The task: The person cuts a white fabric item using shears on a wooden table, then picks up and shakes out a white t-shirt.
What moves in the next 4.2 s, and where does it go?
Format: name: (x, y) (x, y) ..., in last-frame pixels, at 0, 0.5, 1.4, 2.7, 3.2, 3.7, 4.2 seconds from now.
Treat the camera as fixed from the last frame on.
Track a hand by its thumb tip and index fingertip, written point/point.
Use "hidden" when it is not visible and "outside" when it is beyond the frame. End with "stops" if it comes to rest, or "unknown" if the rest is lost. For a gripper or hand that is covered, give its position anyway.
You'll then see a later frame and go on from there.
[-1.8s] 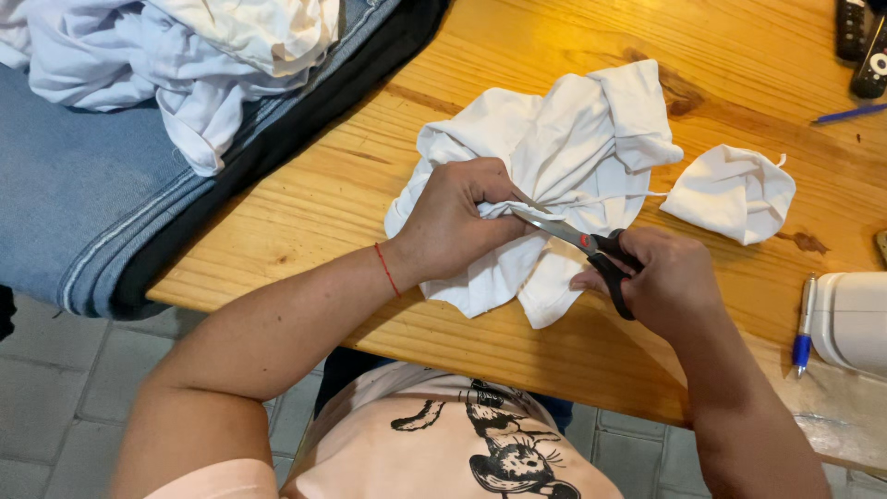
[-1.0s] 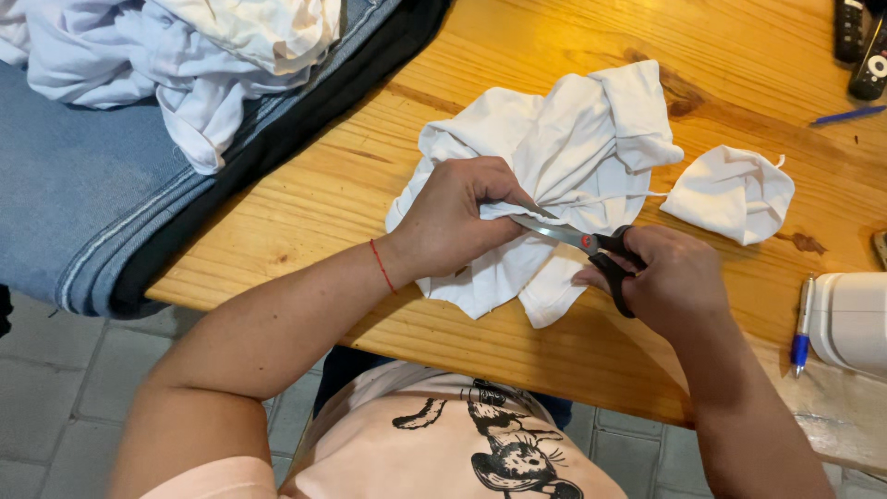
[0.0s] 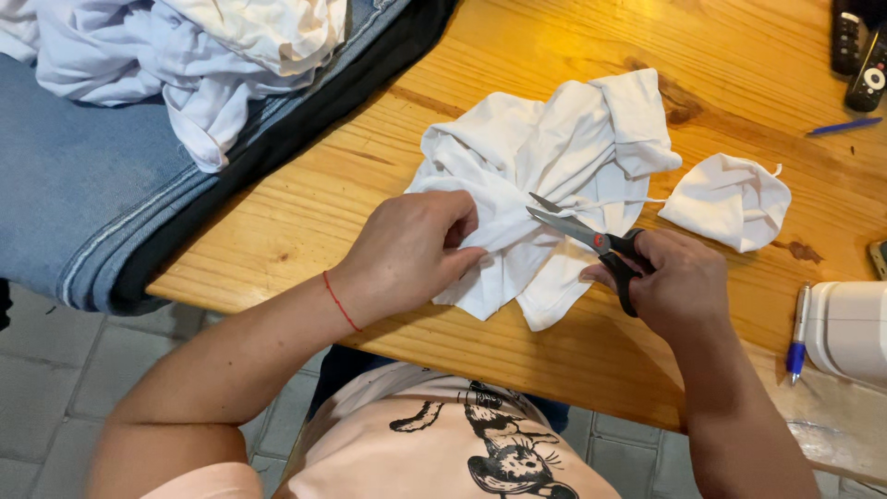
black-and-red handled shears: (597, 241) (598, 243) (573, 246) (646, 162) (667, 178) (634, 183) (632, 184)
left hand: (474, 253)/(462, 237) (518, 217)/(507, 187) (535, 234)/(536, 220) (460, 262)/(455, 251) (609, 198)/(568, 184) (553, 189)/(542, 178) (529, 206)/(529, 199)
right hand: (592, 267)/(635, 272) (589, 265)/(628, 270) (558, 279)/(595, 272) (558, 212)/(574, 200) (555, 214)/(585, 218) (549, 218)/(570, 207) (550, 222)/(570, 210)

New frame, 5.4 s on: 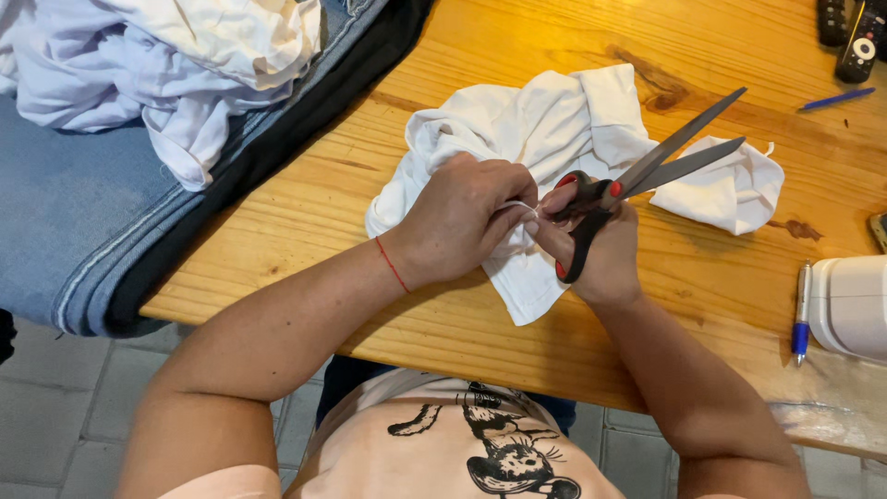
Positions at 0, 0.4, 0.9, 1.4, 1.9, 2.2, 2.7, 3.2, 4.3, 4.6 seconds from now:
black-and-red handled shears: (615, 189) (614, 188) (609, 175) (592, 185) (558, 217) (556, 218) (565, 224) (575, 231) (584, 230) (585, 230)
left hand: (527, 210)/(529, 209) (517, 217)/(508, 208) (532, 210)/(528, 207) (514, 198)/(521, 192) (519, 193)/(522, 184) (521, 193)/(521, 183) (513, 198)/(519, 193) (513, 198)/(520, 190) (491, 208)/(473, 193) (448, 205)/(449, 210)
right hand: (524, 221)/(547, 208) (527, 222)/(550, 215) (529, 221)/(549, 210) (550, 249)/(571, 203) (540, 276)/(577, 249) (539, 271)/(579, 253) (554, 263)/(596, 261) (571, 267)/(608, 265) (579, 261)/(633, 257) (581, 261)/(635, 255)

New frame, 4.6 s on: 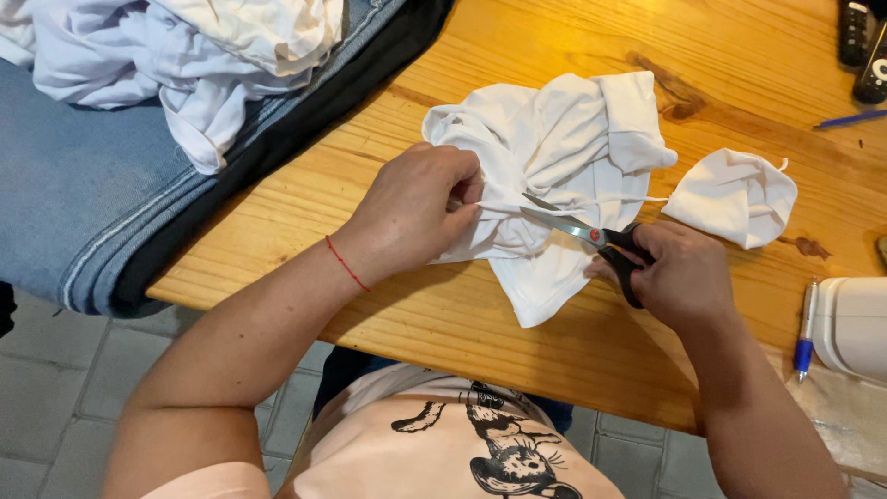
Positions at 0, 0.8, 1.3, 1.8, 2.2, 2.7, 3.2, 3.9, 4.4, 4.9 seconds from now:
black-and-red handled shears: (595, 236) (606, 232) (604, 233) (597, 236) (593, 240) (585, 234) (585, 231) (591, 234) (580, 225) (580, 227)
left hand: (462, 203)/(463, 208) (491, 182)/(491, 177) (528, 205)/(522, 194) (519, 191)/(504, 178) (539, 209)/(547, 191) (534, 209)/(530, 198) (533, 206)/(529, 199) (529, 202)/(525, 190) (532, 203)/(527, 195) (533, 205)/(535, 193)
right hand: (588, 266)/(644, 263) (591, 265)/(654, 267) (589, 264)/(641, 260) (583, 272)/(635, 267) (580, 271)/(634, 270) (581, 267)/(619, 260) (579, 262)/(617, 258) (585, 263)/(620, 260) (571, 257)/(607, 251) (571, 257)/(609, 255)

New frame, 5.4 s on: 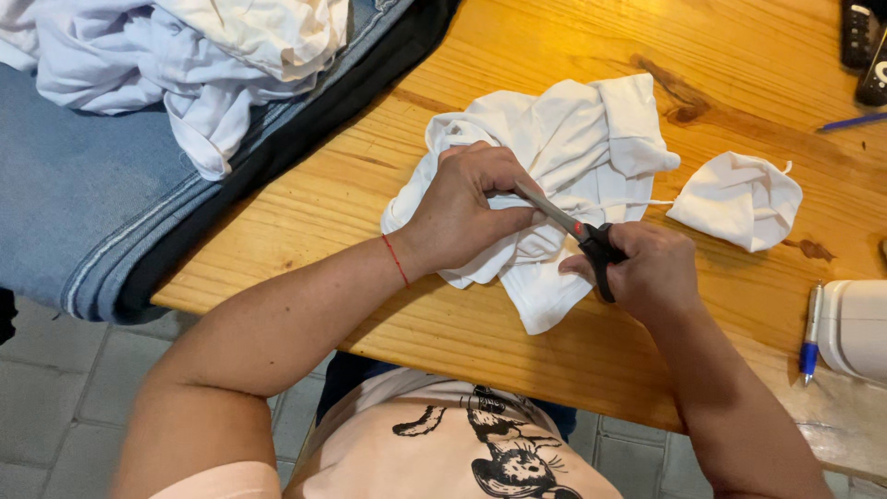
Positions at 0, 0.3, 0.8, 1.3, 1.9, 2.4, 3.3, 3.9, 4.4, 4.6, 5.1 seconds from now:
black-and-red handled shears: (578, 229) (654, 174) (619, 155) (683, 157) (667, 178) (687, 186) (674, 194) (658, 184) (651, 184) (639, 183) (591, 232)
crumpled white t-shirt: (541, 186) (540, 186) (538, 187) (547, 189) (495, 168) stops
left hand: (543, 216)/(545, 205) (542, 220)/(531, 187) (535, 234)/(536, 167) (458, 205)/(486, 170) (513, 159)/(525, 154) (536, 184)/(537, 186) (562, 218)/(552, 211) (555, 218)/(553, 203) (562, 223)/(562, 212) (556, 217)/(557, 206) (552, 206)/(556, 200)
right hand: (568, 259)/(607, 260) (571, 229)/(585, 203) (542, 210)/(561, 196) (578, 200)/(598, 193) (569, 214)/(588, 209) (578, 214)/(602, 210) (568, 221)/(591, 213) (558, 222)/(584, 210) (551, 217)/(578, 210) (555, 224)/(578, 212) (576, 294)/(616, 264)

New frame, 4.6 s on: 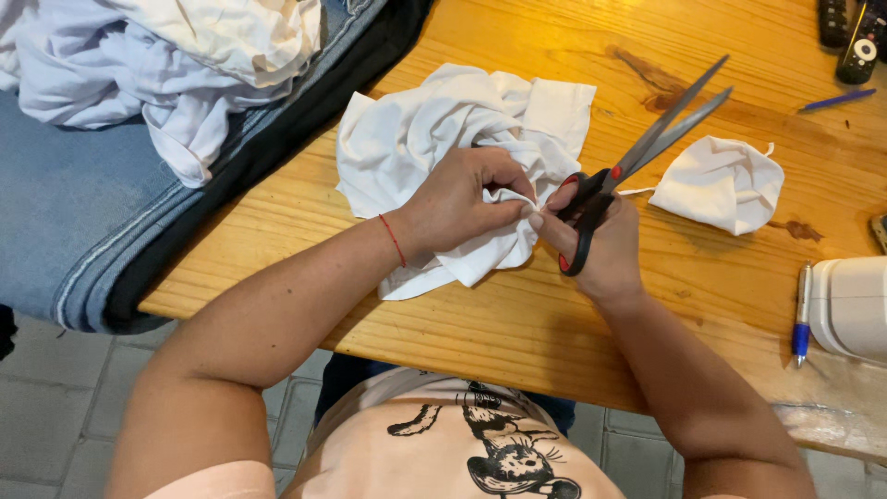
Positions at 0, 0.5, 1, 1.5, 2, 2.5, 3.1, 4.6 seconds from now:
black-and-red handled shears: (615, 173) (572, 224) (562, 224) (570, 226) (585, 235) (585, 234) (579, 233) (594, 236)
left hand: (532, 209)/(533, 199) (527, 199)/(531, 192) (524, 191)/(519, 182) (517, 197)/(521, 185) (518, 196)/(518, 181) (515, 202)/(519, 193) (518, 204)/(521, 191) (518, 204)/(509, 192)
right hand: (535, 218)/(558, 205) (560, 286)/(599, 255) (552, 281)/(595, 263) (568, 267)/(614, 268) (586, 269)/(626, 272) (577, 272)/(629, 266) (578, 265)/(617, 266) (586, 269)/(639, 267)

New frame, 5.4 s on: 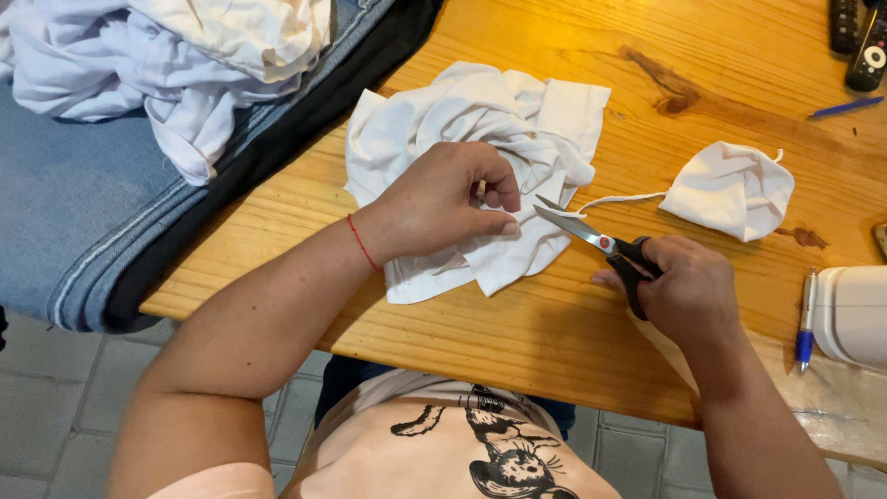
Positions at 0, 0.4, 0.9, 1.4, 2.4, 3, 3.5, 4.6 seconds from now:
black-and-red handled shears: (604, 243) (602, 246) (605, 243) (596, 244) (600, 242) (594, 242) (586, 234) (585, 230)
left hand: (517, 233)/(509, 213) (492, 195)/(501, 198) (526, 208)/(544, 188) (533, 215)/(542, 198) (526, 193)/(518, 190) (526, 201)/(522, 200) (524, 200)/(529, 201) (517, 197)/(519, 197)
right hand: (596, 274)/(646, 272) (596, 275)/(644, 271) (596, 274)/(653, 278) (591, 277)/(647, 279) (594, 274)/(646, 280) (590, 274)/(637, 277) (579, 273)/(630, 264) (580, 268)/(635, 263)

